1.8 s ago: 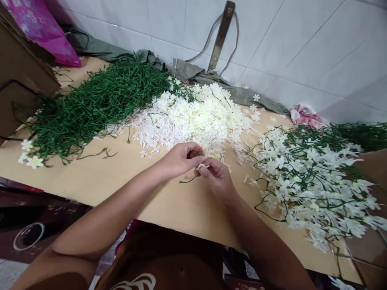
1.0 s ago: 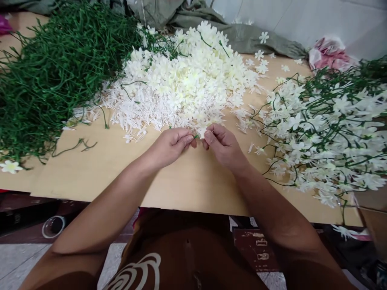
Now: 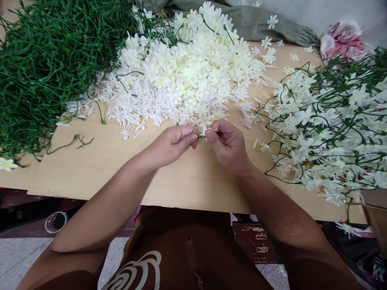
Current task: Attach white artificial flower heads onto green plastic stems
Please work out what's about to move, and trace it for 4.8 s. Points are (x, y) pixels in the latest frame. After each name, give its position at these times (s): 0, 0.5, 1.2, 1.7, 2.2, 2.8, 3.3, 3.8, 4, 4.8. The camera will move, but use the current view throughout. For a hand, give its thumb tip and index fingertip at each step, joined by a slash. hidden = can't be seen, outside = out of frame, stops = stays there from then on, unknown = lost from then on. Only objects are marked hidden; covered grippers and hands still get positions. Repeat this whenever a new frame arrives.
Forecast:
green plastic stem: (199, 135) (199, 134) (196, 139) (195, 134) (197, 134) (197, 137) (197, 132) (191, 133) (186, 139) (174, 151)
white artificial flower head: (204, 131) (204, 130) (200, 137) (200, 132) (202, 132) (200, 134) (202, 130) (210, 128) (208, 135) (186, 157)
left hand: (202, 135)/(193, 149) (202, 134)/(194, 148) (197, 139)/(190, 149) (199, 131)/(193, 144) (199, 131)/(192, 146) (198, 134)/(191, 146) (200, 130)/(193, 145) (187, 115)/(185, 121) (187, 121)/(182, 113) (183, 126)/(187, 127)
right hand: (206, 130)/(213, 140) (205, 131)/(211, 140) (196, 141)/(204, 148) (202, 138)/(201, 139) (197, 139)/(203, 143) (197, 137)/(201, 144) (197, 135)/(204, 141) (214, 129)/(216, 131) (214, 137)/(211, 139) (215, 133)/(216, 132)

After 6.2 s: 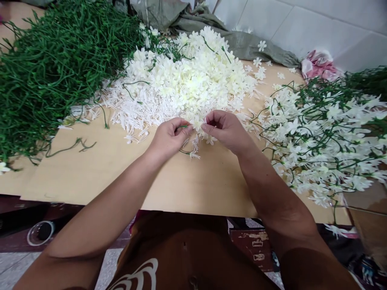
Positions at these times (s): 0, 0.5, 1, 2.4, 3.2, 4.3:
white artificial flower head: (193, 155) (193, 155) (193, 155) (195, 160) (195, 166) (196, 167)
left hand: (193, 128)/(192, 129) (191, 129)/(189, 133) (192, 129)/(189, 134) (194, 134)/(192, 134) (197, 135)/(194, 136) (198, 133)/(187, 144)
right hand: (201, 128)/(206, 127) (204, 125)/(207, 124) (199, 127)/(200, 130) (187, 139)/(194, 127) (197, 133)/(204, 133) (194, 132)/(199, 139)

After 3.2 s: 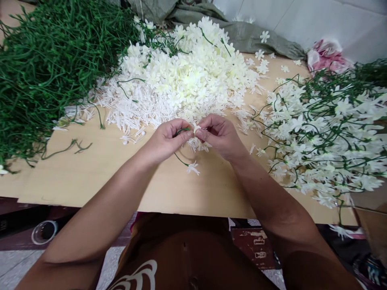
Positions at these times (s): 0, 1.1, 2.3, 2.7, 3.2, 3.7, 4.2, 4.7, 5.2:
green plastic stem: (177, 155) (178, 158) (178, 159) (178, 162) (179, 164) (182, 156) stops
white artificial flower head: (192, 168) (194, 168) (192, 170) (190, 174) (190, 176) (202, 165) (200, 161) (201, 160) (203, 159)
white artificial flower head: (197, 129) (193, 130) (194, 131) (194, 136) (193, 137) (198, 126) stops
left hand: (195, 135)/(192, 136) (195, 133)/(185, 145) (196, 132)/(184, 145) (199, 136)/(185, 149) (196, 138)/(185, 149) (197, 128)/(193, 141) (196, 128)/(189, 142) stops
right hand: (194, 133)/(201, 133) (191, 132)/(197, 139) (192, 138)/(202, 136) (192, 146)/(201, 139) (189, 144)/(199, 139) (197, 129)/(199, 128) (195, 136)/(196, 122) (195, 138)/(197, 125) (193, 132)/(205, 136)

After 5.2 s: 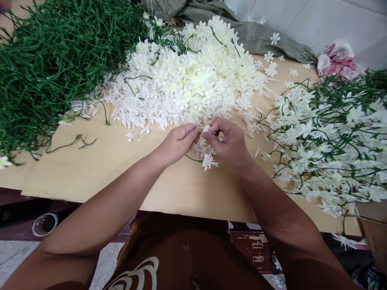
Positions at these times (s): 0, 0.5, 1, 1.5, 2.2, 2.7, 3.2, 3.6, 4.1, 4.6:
white artificial flower head: (206, 129) (200, 129) (202, 134) (203, 137) (203, 138) (200, 133) (199, 137) (200, 138) (199, 139) (203, 131)
left hand: (203, 129)/(194, 142) (197, 125)/(191, 138) (200, 129)/(193, 141) (197, 132)/(189, 143) (198, 134)/(188, 145) (195, 132)/(188, 142) (196, 135)/(189, 144) (199, 136)/(193, 146) (195, 138)/(195, 147) (200, 128)/(194, 142)
right hand: (199, 133)/(211, 138) (197, 138)/(203, 133) (202, 136)/(205, 135) (202, 138)/(208, 137) (199, 137)/(205, 134) (199, 134)/(204, 132) (198, 138)/(206, 136) (198, 141)/(206, 140) (196, 140)/(204, 140) (204, 131)/(208, 132)

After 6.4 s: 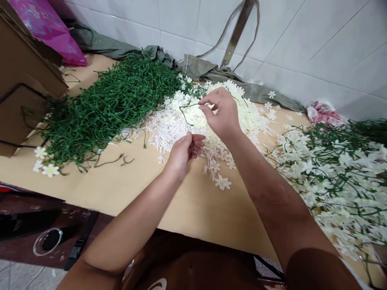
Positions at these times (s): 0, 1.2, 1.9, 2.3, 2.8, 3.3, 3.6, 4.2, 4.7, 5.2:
green plastic stem: (184, 108) (195, 152) (218, 164) (212, 172) (214, 174) (213, 173) (210, 170) (211, 171) (212, 174) (212, 176)
left hand: (191, 127)/(203, 139) (197, 128)/(195, 140) (219, 167)/(218, 162) (223, 160)/(218, 162) (228, 163)/(221, 163) (229, 163)/(223, 162) (227, 161)/(221, 159) (228, 161)/(221, 160) (227, 161)/(220, 167) (226, 162)/(221, 167)
right hand: (201, 106)/(197, 106) (215, 154)/(213, 157) (232, 156)/(236, 155) (231, 161)/(234, 162) (230, 161)/(232, 163) (232, 161)/(234, 160) (233, 158)/(236, 158) (229, 159)/(229, 161) (233, 157)/(235, 159) (233, 159)/(231, 164)

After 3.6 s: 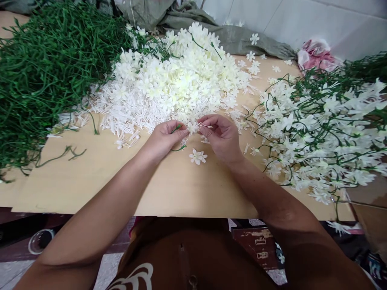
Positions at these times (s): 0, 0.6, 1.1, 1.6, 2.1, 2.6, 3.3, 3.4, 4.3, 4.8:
green plastic stem: (174, 147) (174, 148) (178, 151) (178, 153) (179, 154) (178, 156) (178, 160) (178, 160) (174, 168) (176, 169)
white artificial flower head: (193, 126) (191, 130) (194, 129) (193, 130) (192, 130) (193, 131) (192, 130) (192, 130) (191, 135) (190, 138)
left hand: (192, 133)/(186, 132) (193, 134)/(187, 133) (194, 133)/(188, 141) stops
right hand: (197, 128)/(203, 128) (194, 131)/(197, 133) (198, 127)/(202, 130) (199, 130)/(198, 136) (189, 137)/(196, 137) (194, 132)/(201, 134) (193, 134)/(199, 138) (193, 133)/(199, 138) (191, 138)/(195, 142) (192, 140)/(194, 147)

